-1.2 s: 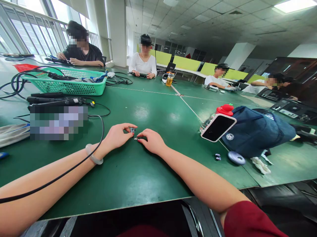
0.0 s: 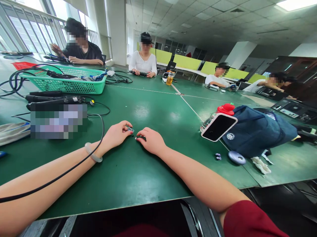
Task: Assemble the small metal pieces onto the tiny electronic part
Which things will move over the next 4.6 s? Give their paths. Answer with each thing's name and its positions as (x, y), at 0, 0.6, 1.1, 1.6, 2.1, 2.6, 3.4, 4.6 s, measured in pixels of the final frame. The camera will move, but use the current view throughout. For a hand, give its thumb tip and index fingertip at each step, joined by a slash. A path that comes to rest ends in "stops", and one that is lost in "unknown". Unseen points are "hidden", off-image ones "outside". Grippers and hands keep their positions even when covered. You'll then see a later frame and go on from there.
tiny electronic part: (130, 130) (135, 134) (135, 134) (130, 130) (133, 131) (135, 133) (135, 133) (134, 129)
left hand: (133, 131)/(131, 128) (138, 138)/(138, 133) (138, 138)/(138, 133) (133, 133)/(130, 129) (135, 134)/(132, 131) (137, 138)/(135, 134) (136, 136)/(134, 133) (138, 131)/(134, 129)
right hand: (138, 138)/(137, 137) (139, 134)/(138, 136) (139, 134)/(137, 136) (138, 137)/(136, 136) (138, 135)/(138, 136) (140, 132)/(138, 135) (139, 134)/(138, 134) (140, 133)/(138, 125)

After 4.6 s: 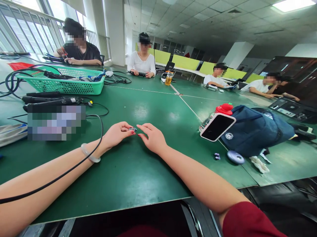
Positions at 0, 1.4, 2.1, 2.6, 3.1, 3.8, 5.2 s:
left hand: (136, 131)/(133, 129) (134, 132)/(134, 130) (136, 136)/(134, 132) (137, 140)/(134, 135) (137, 139)/(134, 135) (137, 139)/(134, 135) (135, 133)/(137, 130)
right hand: (139, 133)/(136, 126) (143, 136)/(140, 140) (147, 137)/(146, 137) (146, 134)/(144, 136) (145, 138)/(142, 140) (145, 132)/(145, 135) (134, 138)/(137, 137)

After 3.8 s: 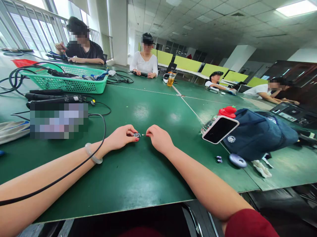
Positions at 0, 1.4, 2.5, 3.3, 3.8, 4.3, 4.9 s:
tiny electronic part: (137, 135) (136, 134) hidden (134, 125) (134, 128) (130, 126) (133, 127)
left hand: (139, 139)/(137, 135) (137, 133)/(139, 130) (106, 117)/(106, 118) (135, 124)/(139, 123) (136, 124)/(139, 125) (132, 122)/(135, 124) (134, 126)/(137, 126)
right hand: (148, 133)/(147, 136) (137, 138)/(140, 137) (143, 136)/(139, 131) (142, 134)/(140, 131) (138, 138)/(135, 129) (139, 136)/(136, 136) (143, 131)/(140, 131)

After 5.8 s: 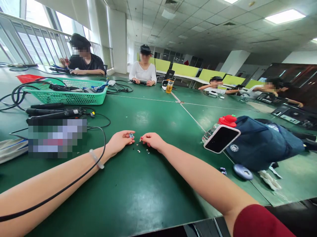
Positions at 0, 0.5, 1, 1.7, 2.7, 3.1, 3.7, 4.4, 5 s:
tiny electronic part: (132, 136) (135, 137) (138, 140) (138, 141) (138, 139) (138, 140) (138, 140) (134, 138) (134, 151)
left hand: (134, 139)/(136, 132) (138, 141)/(140, 133) (139, 142)/(141, 134) (139, 143)/(142, 135) (140, 143)/(141, 134) (139, 142)/(141, 135) (139, 142)/(140, 137) (136, 139)/(137, 135) (136, 140)/(138, 138)
right hand: (140, 137)/(142, 141) (142, 137)/(145, 139) (139, 137)/(143, 140) (139, 138)/(140, 140) (138, 137)/(141, 140) (138, 137)/(140, 138) (138, 136)/(142, 140) (147, 126)/(154, 134) (148, 125)/(155, 133)

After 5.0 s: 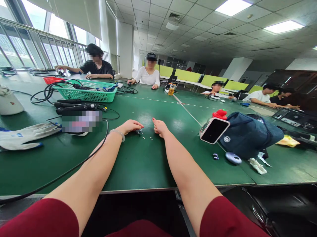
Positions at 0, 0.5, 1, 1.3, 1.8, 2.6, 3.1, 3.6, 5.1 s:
tiny electronic part: (140, 132) (140, 132) (140, 132) (140, 132) (140, 132) (140, 132) (139, 124) (139, 127) (138, 124)
left hand: (142, 128)/(142, 127) (143, 125)/(133, 123) (143, 124)/(132, 123) (143, 123)/(132, 123) (143, 122)/(132, 123) (143, 134)/(146, 132) (139, 126)/(141, 125) (140, 126)/(141, 127) (140, 126)/(140, 125)
right hand: (152, 116)/(157, 124) (151, 117)/(158, 124) (150, 118)/(158, 124) (153, 115)/(157, 123) (154, 115)/(158, 124) (148, 125)/(150, 132) (144, 134)/(145, 135) (143, 137)/(144, 138) (142, 133)/(142, 130)

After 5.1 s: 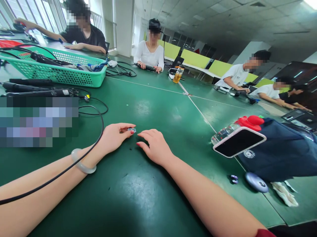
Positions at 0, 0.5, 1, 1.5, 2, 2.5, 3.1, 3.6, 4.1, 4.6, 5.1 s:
tiny electronic part: (132, 130) (133, 130) (135, 135) (139, 139) (138, 136) (135, 132) (138, 134) stops
left hand: (135, 131)/(135, 126) (136, 131)/(136, 127) (138, 137)/(139, 132) (140, 143)/(143, 138) (139, 139)/(141, 133) (137, 132)/(138, 129) (139, 136)/(140, 132) (140, 137)/(142, 133) (140, 137)/(140, 133) (140, 137)/(140, 134) (141, 133)/(139, 131)
right hand: (137, 143)/(137, 136) (140, 140)/(133, 135) (144, 139)/(144, 142) (143, 138)/(142, 141) (144, 137)/(141, 139) (131, 151)/(128, 148) (141, 137)/(139, 138) (141, 137)/(138, 138) stops

